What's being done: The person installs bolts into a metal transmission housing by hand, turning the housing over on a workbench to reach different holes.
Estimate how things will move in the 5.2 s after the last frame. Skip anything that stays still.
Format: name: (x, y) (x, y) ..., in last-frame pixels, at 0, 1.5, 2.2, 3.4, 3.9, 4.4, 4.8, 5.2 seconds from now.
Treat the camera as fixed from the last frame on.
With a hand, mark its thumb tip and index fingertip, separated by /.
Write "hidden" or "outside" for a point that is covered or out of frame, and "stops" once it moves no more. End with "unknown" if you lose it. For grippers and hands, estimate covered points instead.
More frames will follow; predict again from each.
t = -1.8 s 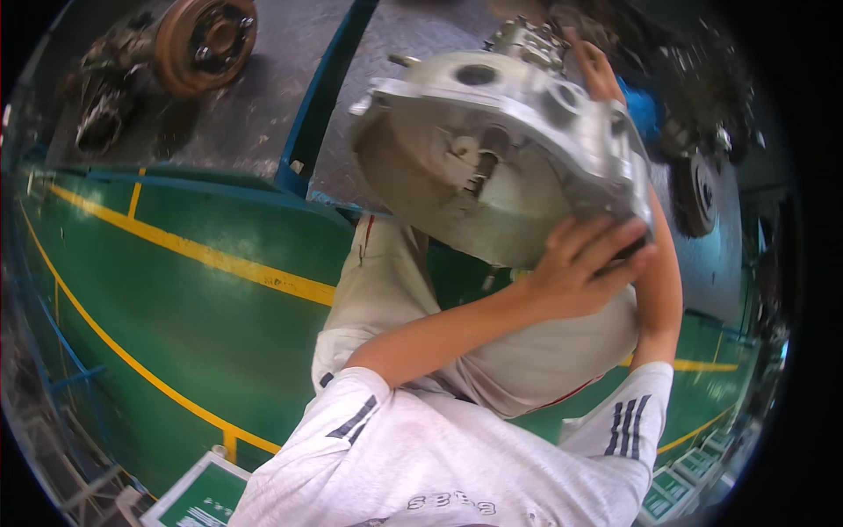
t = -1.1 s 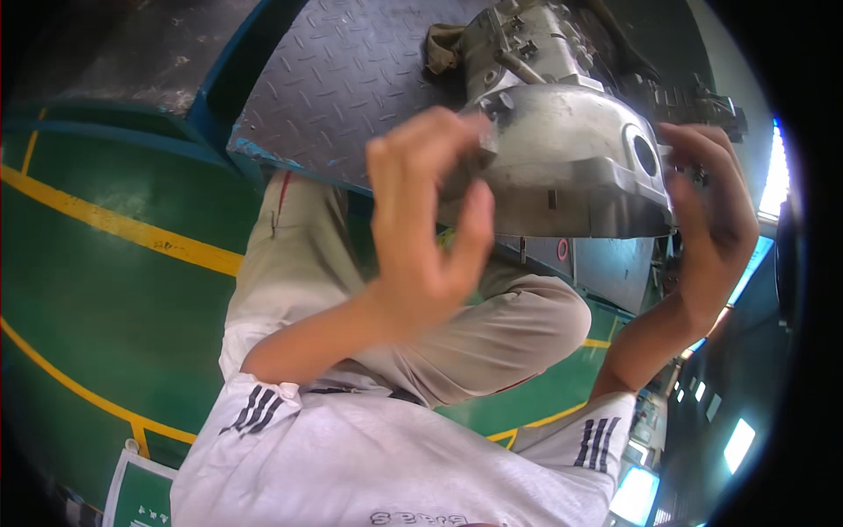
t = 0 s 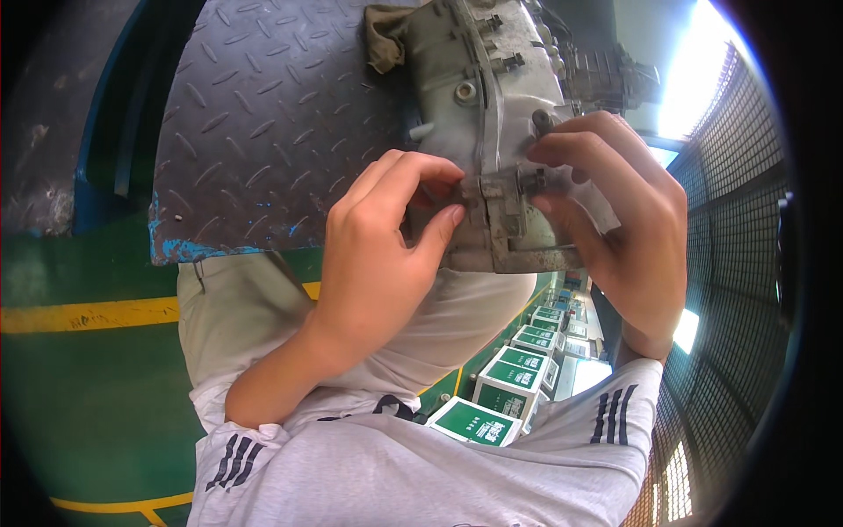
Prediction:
long dark hex bolt with washer: (532, 180) (517, 200) (523, 202) (523, 198) (532, 200) (589, 198) (534, 213) (511, 242)
left hand: (449, 209)/(453, 177) (431, 218)/(440, 176) (444, 237)/(452, 182) (446, 238)/(455, 178) (419, 228)/(422, 178) (444, 230)/(452, 178) (493, 252)/(487, 193) (495, 256)/(502, 219)
right hand: (552, 192)/(551, 156) (534, 220)/(548, 173) (528, 234)/(544, 186) (533, 232)/(550, 177) (555, 215)/(562, 189) (604, 204)/(613, 181) (558, 224)/(567, 188) (516, 262)/(531, 213)

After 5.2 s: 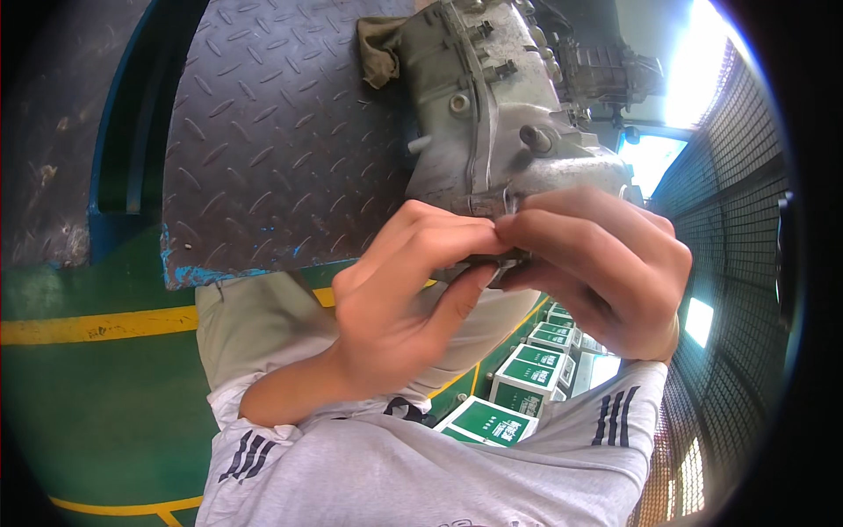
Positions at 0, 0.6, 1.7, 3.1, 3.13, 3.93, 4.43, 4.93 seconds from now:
long dark hex bolt with washer: (501, 257) (495, 195) (496, 186) (532, 192) (531, 192) (510, 192) (519, 194) (504, 185)
left hand: (488, 269)/(491, 236) (443, 214)/(441, 184) (452, 209)/(456, 186) (422, 215)/(439, 185) (422, 216)/(440, 186) (434, 219)/(433, 165) (500, 223)/(492, 158) (489, 181)/(516, 163)
right hand: (506, 275)/(518, 231) (538, 201)/(536, 172) (543, 189)/(528, 164) (567, 207)/(571, 175) (564, 210)/(566, 175) (561, 200)/(545, 169) (598, 191)/(586, 154) (642, 211)/(646, 193)

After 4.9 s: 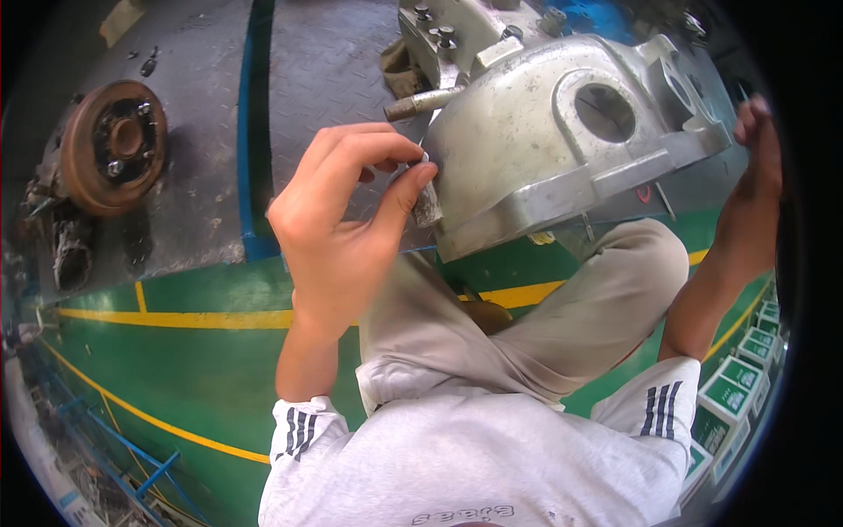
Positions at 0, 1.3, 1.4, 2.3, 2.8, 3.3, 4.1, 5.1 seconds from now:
long dark hex bolt with washer: (424, 163) (415, 171) (420, 167) (425, 145) (431, 150) (426, 156) (417, 168) hidden
left hand: (416, 165)/(402, 145) (407, 199)/(401, 139) (411, 182)/(411, 123) (455, 172)/(446, 146) (443, 172)/(434, 137) (413, 173)/(403, 138) (386, 183)/(409, 136) (358, 183)/(386, 141)

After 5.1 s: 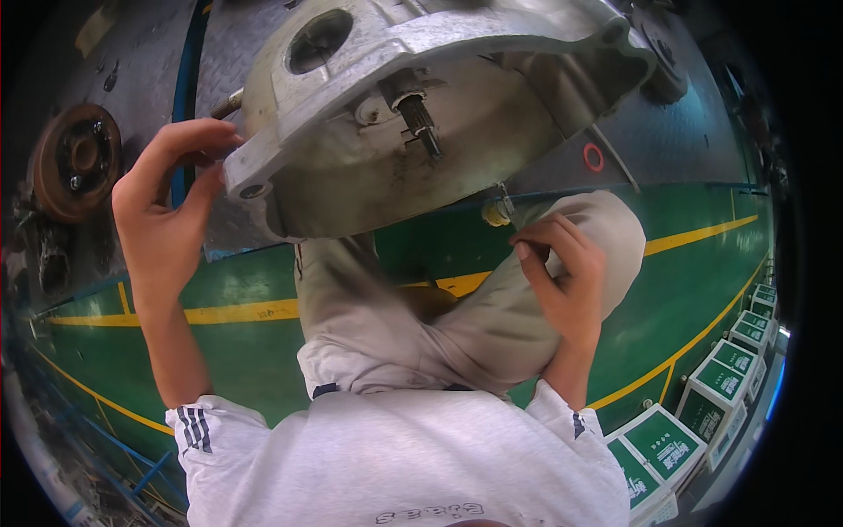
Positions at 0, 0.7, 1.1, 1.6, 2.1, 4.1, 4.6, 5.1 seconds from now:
long dark hex bolt with washer: hidden (241, 153) (246, 102) (248, 158) (259, 152) stops
left hand: (220, 175)/(227, 135) (232, 156)/(212, 118) (240, 101)/(241, 87) (248, 148)/(221, 136) (242, 159)/(239, 126) (255, 162)/(240, 115) (249, 163)/(238, 132) (238, 164)/(238, 132)

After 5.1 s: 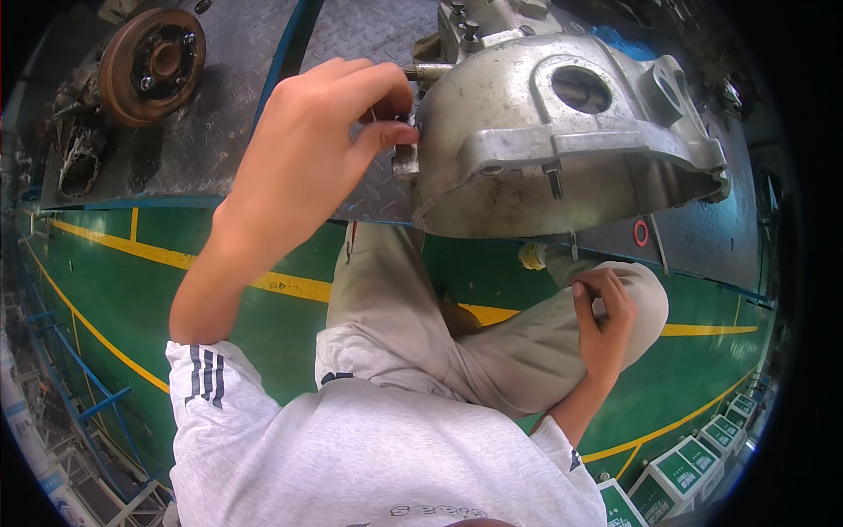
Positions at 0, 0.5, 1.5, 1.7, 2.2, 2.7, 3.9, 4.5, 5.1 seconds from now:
left hand: (380, 130)/(399, 100) (394, 130)/(403, 97) (382, 134)/(395, 98) (384, 135)/(397, 100) (391, 136)/(394, 102) (413, 139)/(405, 111) (415, 124)/(415, 112) (428, 115)/(418, 95) (417, 123)/(408, 94)
right hand: (578, 286)/(580, 282) (578, 286)/(580, 281) (576, 287)/(578, 283) (575, 288)/(578, 285) (574, 287)/(577, 284) (572, 283)/(575, 281) (598, 264)/(596, 261) (592, 271)/(592, 268) (576, 290)/(577, 286)

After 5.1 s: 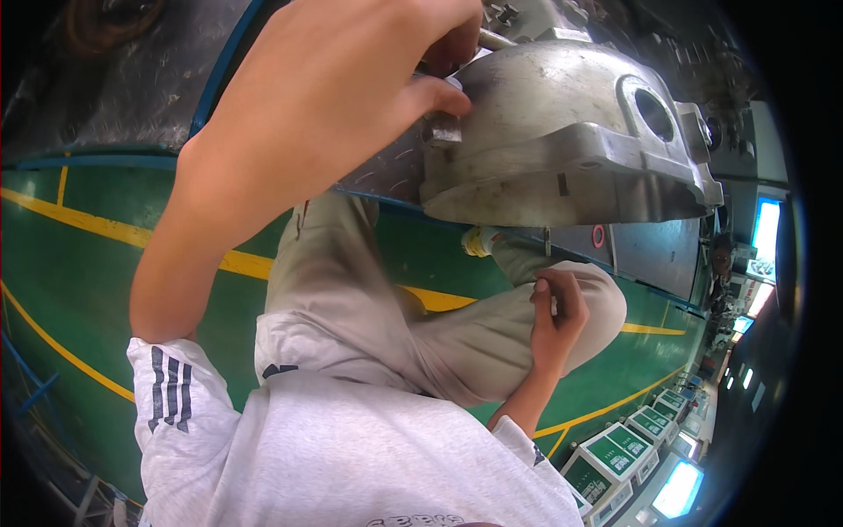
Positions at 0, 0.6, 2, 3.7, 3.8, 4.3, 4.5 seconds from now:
long dark hex bolt with washer: (450, 87) (437, 92) hidden (424, 98) stops
left hand: (462, 89)/(467, 55) (409, 89)/(430, 55) (365, 81)/(408, 55) (399, 94)/(426, 71) (405, 97)/(428, 70) (416, 105)/(419, 85) (395, 96)/(399, 75)
right hand: (540, 282)/(541, 278) (530, 290)/(533, 282) (522, 291)/(526, 284) (534, 282)/(540, 273) stops

